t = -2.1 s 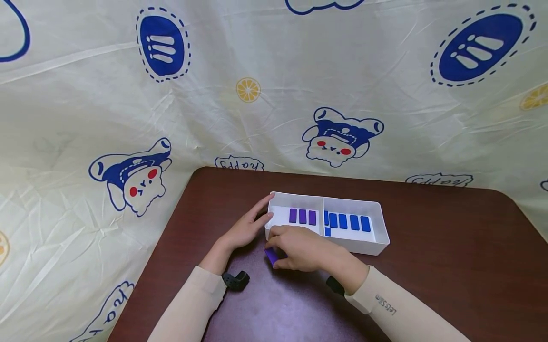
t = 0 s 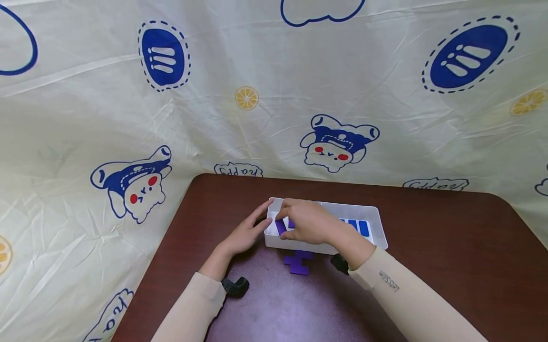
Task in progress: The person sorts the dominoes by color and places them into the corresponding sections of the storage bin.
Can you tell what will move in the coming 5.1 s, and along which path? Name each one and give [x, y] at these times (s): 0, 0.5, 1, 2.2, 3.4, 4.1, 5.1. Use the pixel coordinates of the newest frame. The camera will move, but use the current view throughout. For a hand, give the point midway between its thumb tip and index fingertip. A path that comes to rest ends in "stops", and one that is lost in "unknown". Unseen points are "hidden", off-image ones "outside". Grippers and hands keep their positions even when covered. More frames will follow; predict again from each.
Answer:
purple domino: [281, 228] [283, 220] [285, 214] [284, 218] stops
right hand: [287, 229] [290, 220] [291, 214] [291, 219] stops

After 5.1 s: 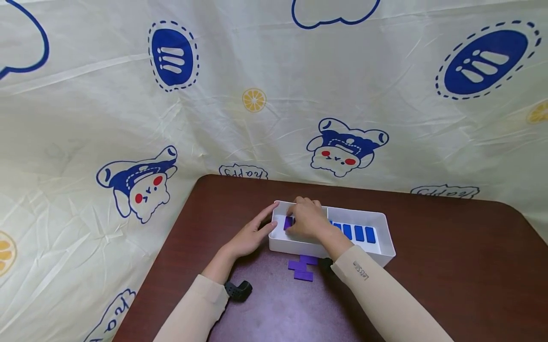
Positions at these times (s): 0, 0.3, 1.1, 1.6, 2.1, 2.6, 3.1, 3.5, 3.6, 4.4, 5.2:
right hand: [295, 223] [296, 221] [304, 214] [306, 216] [307, 223] [309, 234] [312, 248] [312, 258] [312, 259] [311, 269] [310, 273]

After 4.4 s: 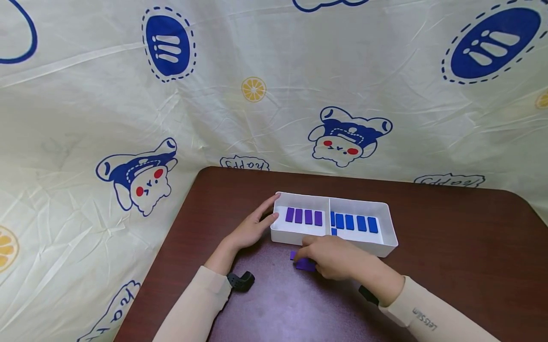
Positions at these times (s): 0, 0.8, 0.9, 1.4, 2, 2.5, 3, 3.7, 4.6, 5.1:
purple domino: [305, 266] [305, 267] [305, 268] [301, 271] [300, 272] [299, 265] [298, 259] [293, 235] [288, 218] [287, 215]
right hand: [313, 261] [312, 265] [312, 265] [309, 269] [307, 270] [306, 264] [304, 257] [300, 235] [297, 218] [296, 215]

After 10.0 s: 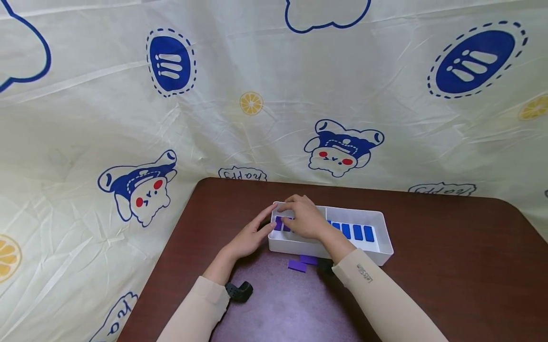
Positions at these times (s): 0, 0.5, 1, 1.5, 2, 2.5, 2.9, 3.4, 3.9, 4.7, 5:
right hand: [289, 215] [292, 216] [294, 221] [296, 231] [299, 240] [303, 251] [306, 258] [304, 259] [302, 258] [298, 267] [298, 268]

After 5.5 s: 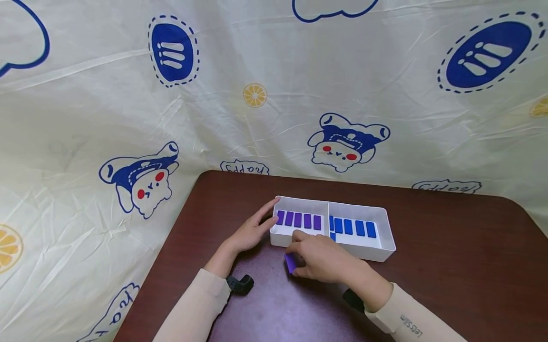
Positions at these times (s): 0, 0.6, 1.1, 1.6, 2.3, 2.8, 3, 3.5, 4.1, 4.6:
purple domino: [291, 263] [290, 253] [291, 241] [289, 230] [289, 223] [286, 227] [284, 228] stops
right hand: [297, 262] [297, 251] [298, 240] [297, 231] [298, 224] [294, 227] stops

